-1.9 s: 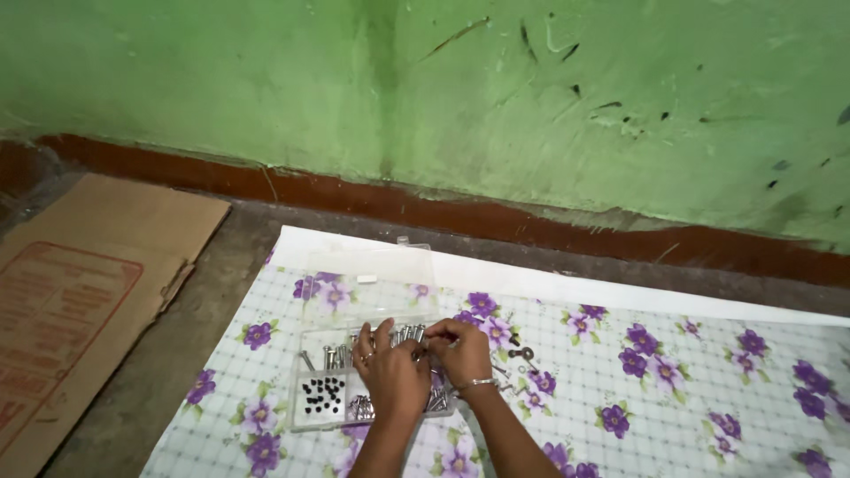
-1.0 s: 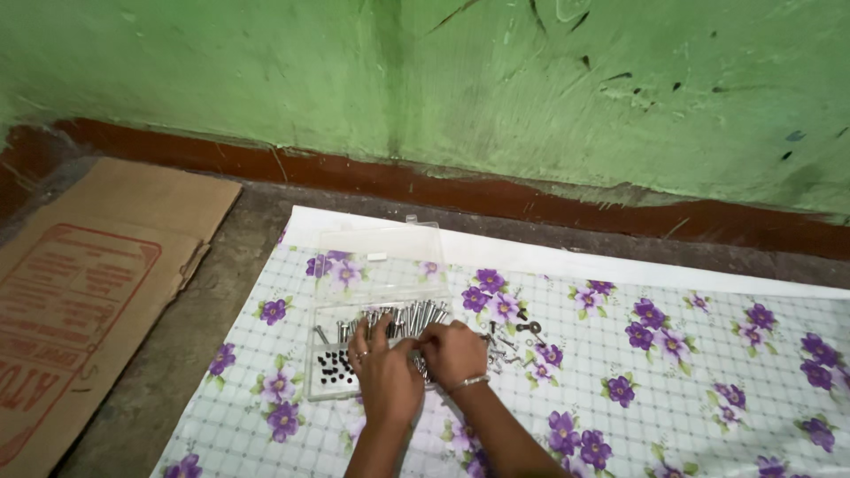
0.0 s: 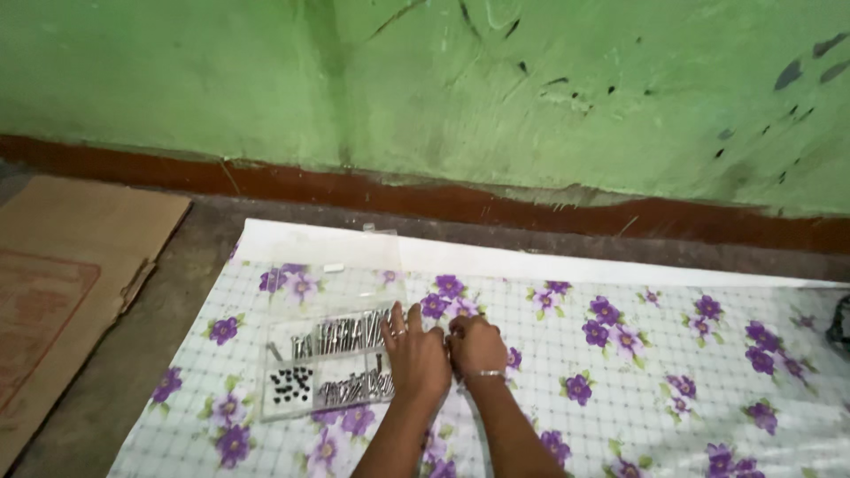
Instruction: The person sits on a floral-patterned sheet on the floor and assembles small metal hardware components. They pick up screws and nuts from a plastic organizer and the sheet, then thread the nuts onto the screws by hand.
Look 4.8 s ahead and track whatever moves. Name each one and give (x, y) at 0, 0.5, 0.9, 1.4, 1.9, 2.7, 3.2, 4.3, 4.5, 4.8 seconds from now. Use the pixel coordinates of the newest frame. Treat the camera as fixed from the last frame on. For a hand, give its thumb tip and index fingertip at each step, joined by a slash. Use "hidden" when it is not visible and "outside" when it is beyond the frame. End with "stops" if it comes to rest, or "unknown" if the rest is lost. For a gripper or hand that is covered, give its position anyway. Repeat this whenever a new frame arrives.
short dark screw: hidden (393, 316) (355, 331) (350, 322) (349, 322) (351, 323) (351, 321) (367, 328) stops
small dark nut: hidden hidden hidden (354, 319) (354, 319) (354, 320) (356, 318) (369, 326) stops
left hand: (434, 346)/(437, 346) (394, 324)/(389, 317) (349, 346)/(348, 337) (345, 333)/(345, 322) (344, 331)/(344, 318) (349, 331)/(345, 325) (347, 331)/(346, 322) (358, 335)/(359, 328) (355, 335)/(358, 328) (353, 345)/(359, 333)
right hand: (453, 336)/(451, 329) (402, 317)/(399, 309) (359, 336)/(358, 328) (354, 328)/(350, 315) (358, 326)/(354, 317) (361, 326)/(359, 319) (365, 326)/(360, 317) (372, 328)/(373, 322) stops

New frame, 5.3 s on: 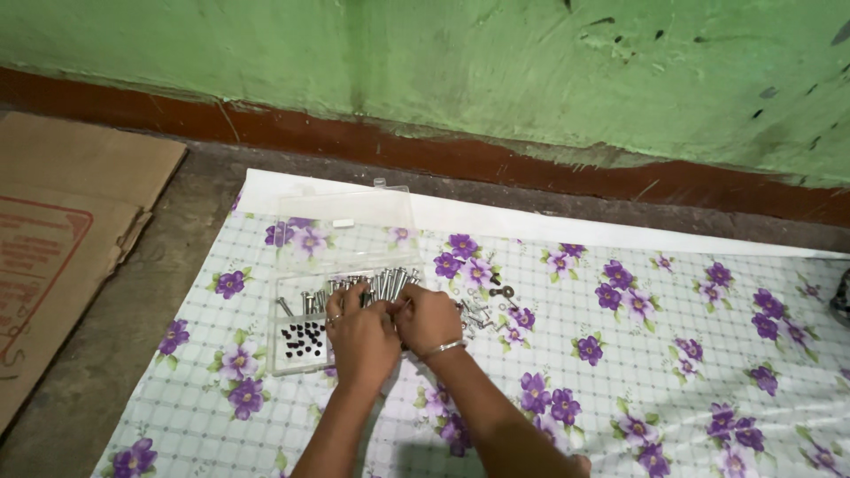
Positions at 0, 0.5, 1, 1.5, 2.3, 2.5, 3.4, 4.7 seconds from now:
left hand: (383, 321)/(393, 312) (382, 331)/(391, 317) (426, 320)/(426, 315) (445, 334)/(450, 326) (446, 333)/(445, 325) (448, 331)/(446, 327) (459, 333)/(448, 316) (457, 326)/(449, 325)
right hand: (404, 304)/(401, 306) (401, 311)/(402, 312) (463, 293)/(462, 288) (462, 341)/(464, 329) (459, 315)/(470, 312) (464, 321)/(468, 322) (465, 314)/(466, 316) (465, 318)/(458, 316)

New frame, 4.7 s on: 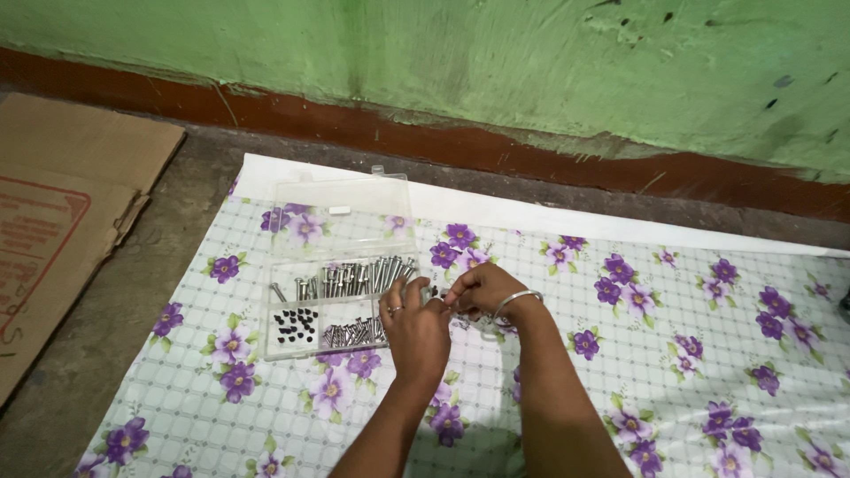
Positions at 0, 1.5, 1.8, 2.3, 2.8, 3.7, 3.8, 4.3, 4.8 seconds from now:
small metal screw: (444, 303) (447, 302) (438, 299) (381, 285) (370, 282) (373, 291) (371, 291) (376, 311) hidden
left hand: (449, 312)/(442, 311) (457, 321)/(448, 313) (443, 309)/(440, 308) (386, 296)/(382, 293) (369, 293)/(367, 287) (371, 301)/(372, 291) (367, 302)/(368, 291) (365, 314)/(377, 312) (373, 320)/(382, 314)
right hand: (459, 305)/(451, 303) (462, 299)/(454, 298) (452, 297)/(444, 294) (394, 280)/(388, 275) (384, 275)/(379, 262) (397, 264)/(397, 259) (397, 266)/(398, 260) (389, 301)/(391, 297) (393, 305)/(396, 305)

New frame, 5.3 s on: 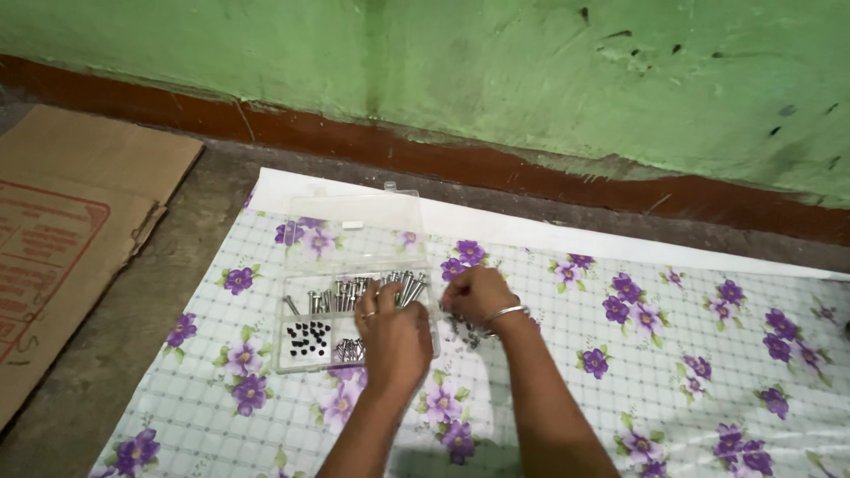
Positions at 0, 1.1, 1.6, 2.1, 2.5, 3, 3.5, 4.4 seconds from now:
small silver screw: hidden (424, 283) (407, 288) stops
left hand: (421, 320)/(423, 321) (412, 297)/(420, 288) (403, 292)/(400, 286) (403, 293)/(400, 285) stops
right hand: (448, 305)/(449, 301) (430, 282)/(427, 275) (413, 290)/(410, 280) (409, 291)/(406, 281) (409, 294)/(410, 282) stops

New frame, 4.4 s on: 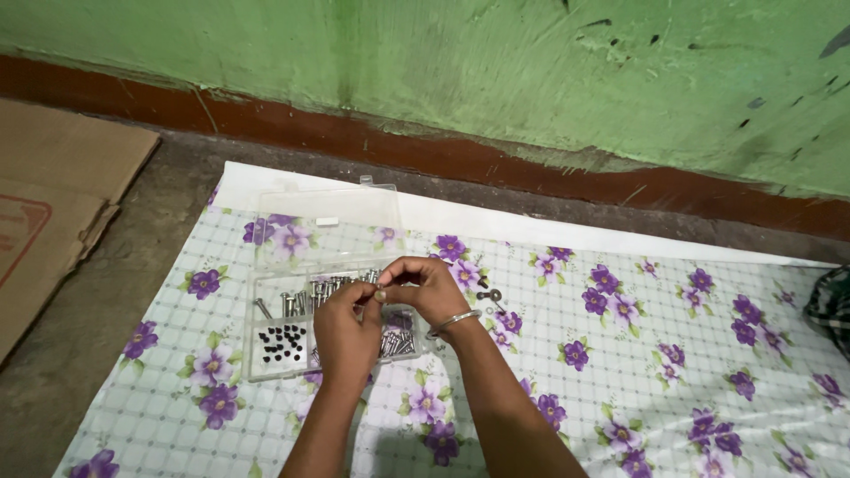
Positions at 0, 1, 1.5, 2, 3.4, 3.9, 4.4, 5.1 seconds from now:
small silver screw: hidden hidden hidden hidden (393, 293) (357, 298) stops
small silver nut: hidden hidden hidden hidden (397, 289) (363, 296) stops
left hand: (375, 297)/(374, 288) (320, 329)/(317, 331) (336, 339)/(330, 335) (428, 330)/(437, 326) (392, 305)/(395, 300) (361, 305)/(343, 275) (357, 300)/(340, 266) (361, 301)/(357, 274)
right hand: (383, 296)/(382, 285) (341, 340)/(341, 334) (347, 337)/(346, 333) (448, 313)/(449, 309) (406, 293)/(403, 291) (371, 302)/(364, 295) stops

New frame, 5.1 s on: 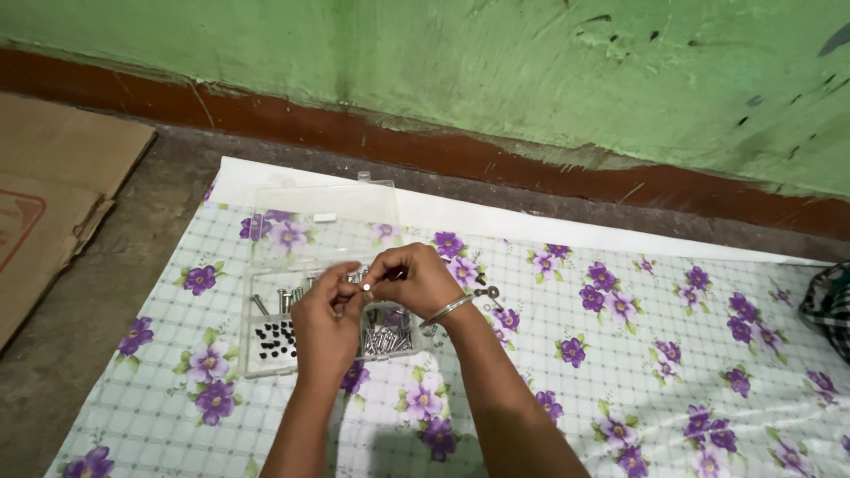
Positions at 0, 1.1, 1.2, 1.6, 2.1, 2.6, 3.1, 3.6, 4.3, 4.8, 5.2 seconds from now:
small silver screw: (361, 288) (361, 296) (359, 294) (358, 295) (357, 294) (357, 296) (358, 298) (358, 298) (357, 309) stops
small silver nut: (367, 287) (364, 294) (362, 293) (361, 294) (360, 292) (360, 294) (361, 296) (361, 297) (359, 307) stops
left hand: (361, 293)/(357, 266) (364, 301)/(362, 300) (363, 300)/(360, 302) (363, 303)/(362, 303) (361, 306)/(359, 303) (360, 304)/(357, 306) (357, 305)/(360, 300) (362, 310)/(363, 306) (361, 322)/(358, 326) (355, 320)/(353, 321) (351, 314)/(352, 313)
right hand: (374, 294)/(369, 286) (370, 295)/(366, 287) (369, 296)/(365, 289) (368, 296)/(367, 289) (364, 298)/(362, 290) (367, 301)/(360, 293) (365, 302)/(363, 294) (366, 301)/(365, 293) (366, 312)/(362, 302) stops

